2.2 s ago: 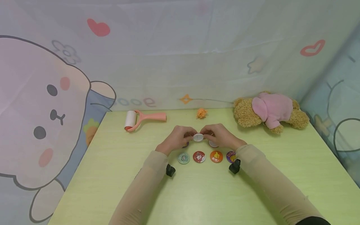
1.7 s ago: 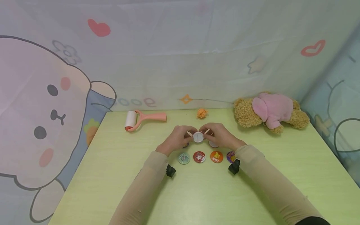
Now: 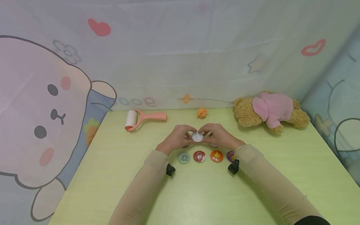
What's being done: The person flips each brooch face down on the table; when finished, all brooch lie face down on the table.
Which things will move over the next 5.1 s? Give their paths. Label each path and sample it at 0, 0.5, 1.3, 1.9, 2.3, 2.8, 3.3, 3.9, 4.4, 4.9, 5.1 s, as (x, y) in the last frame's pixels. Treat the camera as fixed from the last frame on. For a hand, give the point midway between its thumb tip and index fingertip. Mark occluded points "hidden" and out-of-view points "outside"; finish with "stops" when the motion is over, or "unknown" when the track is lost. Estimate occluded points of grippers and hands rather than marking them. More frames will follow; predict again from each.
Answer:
left hand: (194, 136) (194, 137) (195, 139) (195, 140) (195, 140) (195, 140) (194, 139) (188, 136) (185, 137) (182, 137) (182, 137)
right hand: (197, 136) (197, 137) (197, 138) (197, 138) (198, 139) (198, 139) (198, 138) (193, 137) (189, 137) (186, 138) (186, 139)

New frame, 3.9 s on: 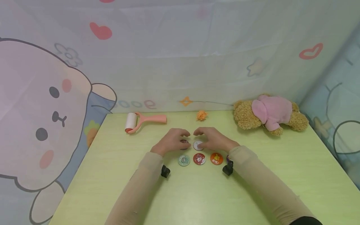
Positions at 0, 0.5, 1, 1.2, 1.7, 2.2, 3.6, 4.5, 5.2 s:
left hand: (188, 138) (185, 139) (182, 139) (182, 139) (180, 141) stops
right hand: (193, 139) (188, 139) (186, 140) (185, 141) (184, 143) stops

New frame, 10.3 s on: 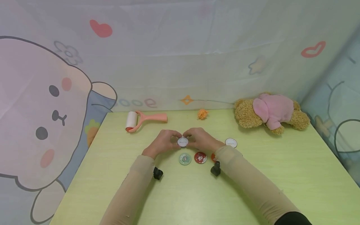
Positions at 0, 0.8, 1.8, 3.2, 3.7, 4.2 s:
left hand: (180, 141) (180, 142) (181, 143) (201, 141) (212, 146) (220, 152)
right hand: (182, 140) (183, 141) (184, 140) (217, 139) (225, 147) (229, 155)

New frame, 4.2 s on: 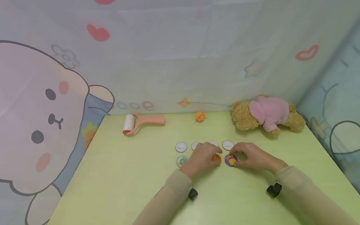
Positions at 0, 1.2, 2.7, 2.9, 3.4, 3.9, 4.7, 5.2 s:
left hand: (217, 154) (223, 161) (226, 159) (227, 159) (228, 155) (228, 154) (228, 153) (227, 151)
right hand: (227, 157) (228, 158) (230, 158) (230, 158) (231, 156) (233, 152) stops

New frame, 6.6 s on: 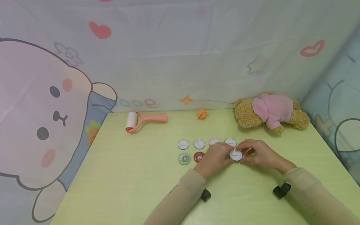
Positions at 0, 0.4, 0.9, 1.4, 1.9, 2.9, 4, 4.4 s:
left hand: (229, 153) (228, 154) (227, 156) (226, 156) (226, 155) (214, 146) (210, 154) (211, 155)
right hand: (233, 153) (232, 154) (232, 155) (232, 154) (231, 155) (222, 150) (216, 155) (215, 156)

